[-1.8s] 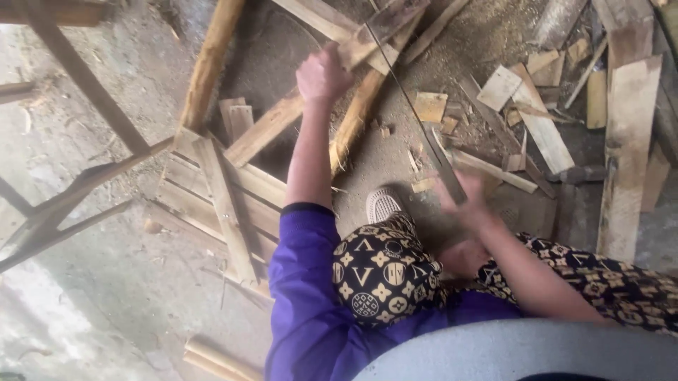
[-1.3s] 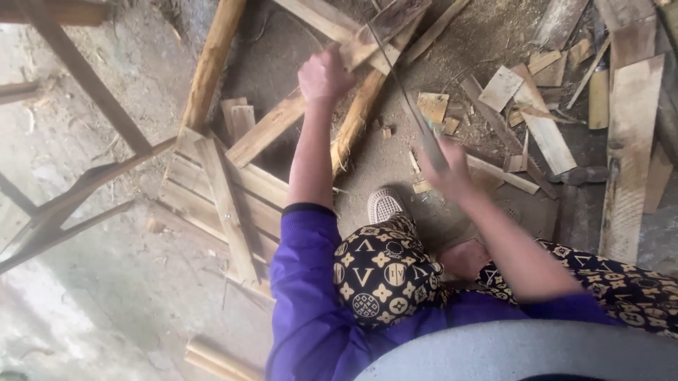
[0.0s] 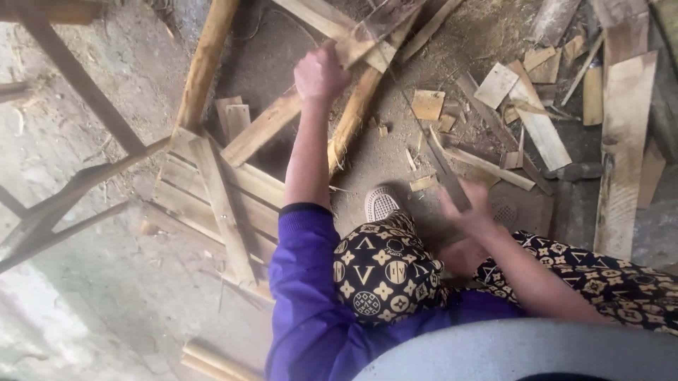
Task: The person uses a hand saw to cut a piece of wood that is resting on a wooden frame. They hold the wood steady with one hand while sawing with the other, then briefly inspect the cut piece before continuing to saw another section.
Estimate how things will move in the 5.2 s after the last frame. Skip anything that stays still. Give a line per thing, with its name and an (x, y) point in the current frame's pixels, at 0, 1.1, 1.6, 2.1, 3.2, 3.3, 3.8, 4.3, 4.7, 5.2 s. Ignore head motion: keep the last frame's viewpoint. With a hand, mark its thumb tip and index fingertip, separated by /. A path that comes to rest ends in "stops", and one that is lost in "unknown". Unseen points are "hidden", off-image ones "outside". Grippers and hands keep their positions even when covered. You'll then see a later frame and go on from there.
hand saw with wooden handle: (422, 127) (421, 128) (421, 125) (417, 124) (417, 124) (416, 120) (420, 125) (417, 128) (374, 37) (407, 88)
long wooden plank with a dark end: (319, 80) (316, 83) (321, 74) (319, 74) (314, 74) (318, 75) (318, 75) (319, 78) (318, 75) (302, 78)
left hand: (333, 67)/(337, 56) (336, 62)/(333, 45) (336, 63)/(337, 52) (345, 56)/(334, 53) (337, 57)/(332, 51) (357, 53)/(333, 48) (356, 54)/(333, 45) (341, 58)/(333, 51) (353, 60)/(337, 55) (324, 57)/(320, 41)
right hand: (445, 181)/(449, 194) (443, 181)/(452, 204) (441, 191)/(446, 205) (438, 191)/(440, 201) (439, 192)/(445, 205) (438, 186)/(448, 202) (441, 192)/(446, 206) (430, 193)/(442, 201) (399, 116)/(405, 128) (424, 154)/(441, 162)

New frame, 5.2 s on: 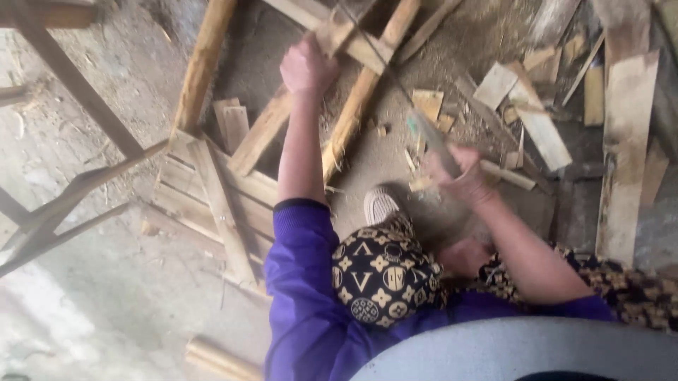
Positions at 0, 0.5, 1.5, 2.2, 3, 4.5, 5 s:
hand saw with wooden handle: (404, 92) (436, 119) (400, 66) (407, 75) (403, 74) (395, 74) (423, 138)
long wooden plank with a dark end: (300, 85) (320, 86) (326, 82) (328, 96) (324, 88) stops
left hand: (321, 64)/(316, 48) (346, 72)/(334, 57) (339, 31)/(345, 65) (335, 52)/(348, 68) (332, 52)/(339, 76) (327, 46)/(342, 76) (327, 43)/(343, 76)
right hand: (423, 157)/(440, 164) (470, 191)/(480, 205) (431, 135)/(438, 148) (445, 141)/(448, 154) (439, 149)/(447, 165) (422, 140)/(428, 152) (449, 200)/(449, 212)

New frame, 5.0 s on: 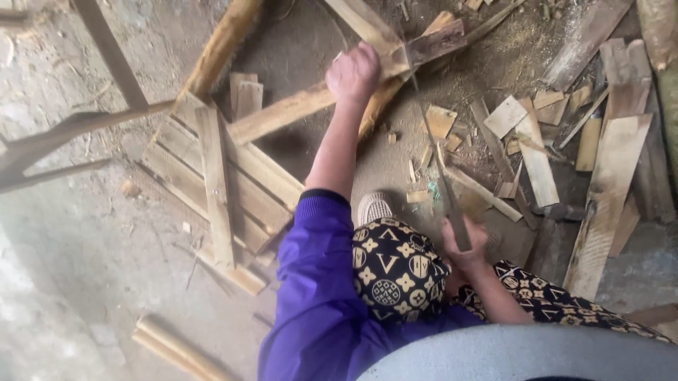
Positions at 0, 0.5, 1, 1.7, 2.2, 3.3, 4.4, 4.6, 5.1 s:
hand saw with wooden handle: (433, 150) (427, 134) (426, 125) (434, 155) (433, 152) (431, 155) (433, 159) (410, 60) (425, 116)
right hand: (446, 215)/(443, 226) (437, 199)/(440, 217) (435, 187)/(434, 205) (442, 214)/(444, 230) (441, 220)/(443, 239) (441, 216)/(442, 235) (441, 222)/(443, 239) (422, 139)/(424, 152) (427, 164)/(428, 182)

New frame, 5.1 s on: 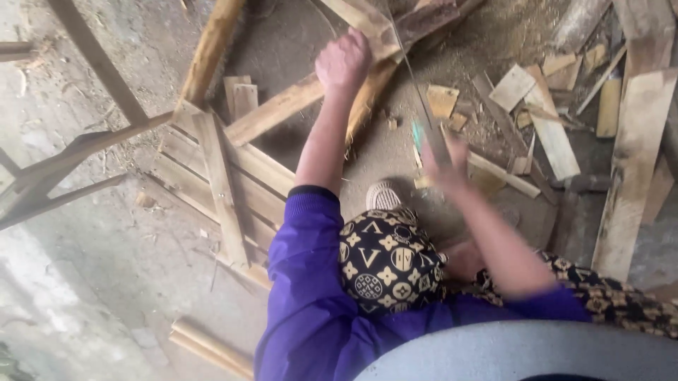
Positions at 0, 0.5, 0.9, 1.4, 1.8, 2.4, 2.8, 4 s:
hand saw with wooden handle: (421, 99) (423, 123) (432, 152) (427, 128) (401, 49) (417, 89) (399, 37) (399, 39)
right hand: (427, 150)/(430, 167) (439, 177)/(440, 198) (448, 208)/(450, 224) (441, 179)/(443, 199) (420, 123)/(423, 138) (430, 153)/(433, 168) (421, 121)/(424, 137) (414, 105)/(417, 112)

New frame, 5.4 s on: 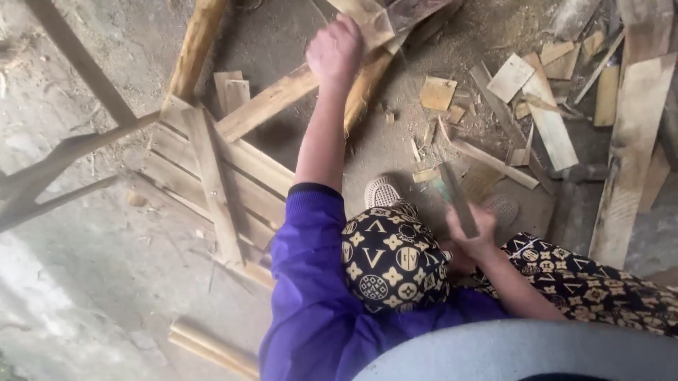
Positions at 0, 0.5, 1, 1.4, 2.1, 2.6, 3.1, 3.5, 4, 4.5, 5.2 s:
hand saw with wooden handle: (434, 144) (421, 102) (395, 28) (395, 20) (394, 32) (394, 41) (413, 80) (434, 126) (428, 135) (419, 95) (432, 129)
long wooden plank with a dark end: (333, 66) (335, 58) (335, 62) (333, 53) (332, 63) (328, 61) (330, 53) (331, 50) (332, 61) (333, 49) (325, 51)
left hand: (341, 13)/(346, 33) (345, 10)/(346, 32) (345, 18)/(337, 20) (341, 9)/(351, 42) (337, 10)/(348, 45) (339, 8)/(348, 43) (340, 5)/(344, 35) (339, 1)/(351, 38) stops
right hand: (449, 195)/(449, 210) (431, 162)/(436, 180) (414, 116)/(413, 123) (421, 111)/(413, 105) (414, 117)/(416, 134) (416, 117)/(418, 139) (427, 145)/(431, 163) (447, 192)/(449, 207) (438, 184)/(438, 199) (429, 157)/(429, 172) (442, 194)/(448, 208)

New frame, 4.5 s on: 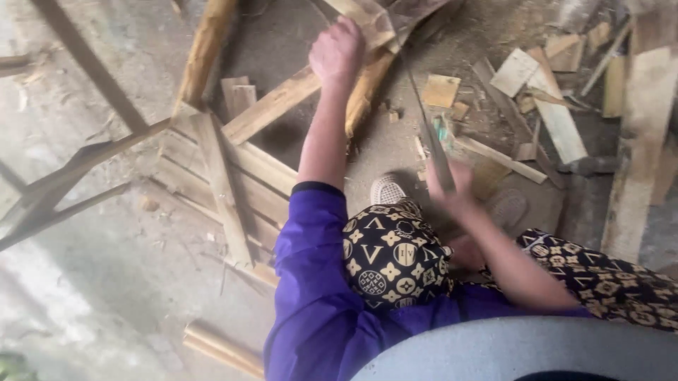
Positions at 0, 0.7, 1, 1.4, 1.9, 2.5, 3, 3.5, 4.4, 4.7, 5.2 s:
hand saw with wooden handle: (421, 106) (435, 139) (390, 37) (408, 99) (427, 124) (420, 115) (432, 133) (438, 145) (403, 40) (406, 52) (481, 43)
long wooden plank with a dark end: (336, 66) (329, 68) (332, 74) (334, 78) (336, 76) (335, 71) (328, 67) (336, 74) (346, 78) stops
left hand: (344, 24)/(357, 56) (340, 26)/(352, 57) (338, 27)/(351, 51) (340, 27)/(347, 54) (341, 24)/(355, 57) (342, 25)/(354, 56) (341, 27)/(352, 57) (342, 27)/(342, 42) (355, 35)/(362, 65) (355, 42)/(358, 69) (357, 42)/(352, 69)
right hand: (433, 166)/(434, 181) (447, 202)/(453, 216) (411, 118)/(410, 108) (423, 159)/(426, 171) (440, 172)/(446, 191) (433, 172)/(436, 186) (449, 195)/(452, 214) (452, 200)/(454, 215) (420, 112)/(424, 129) (430, 126)/(432, 138) (478, 117)/(483, 131)

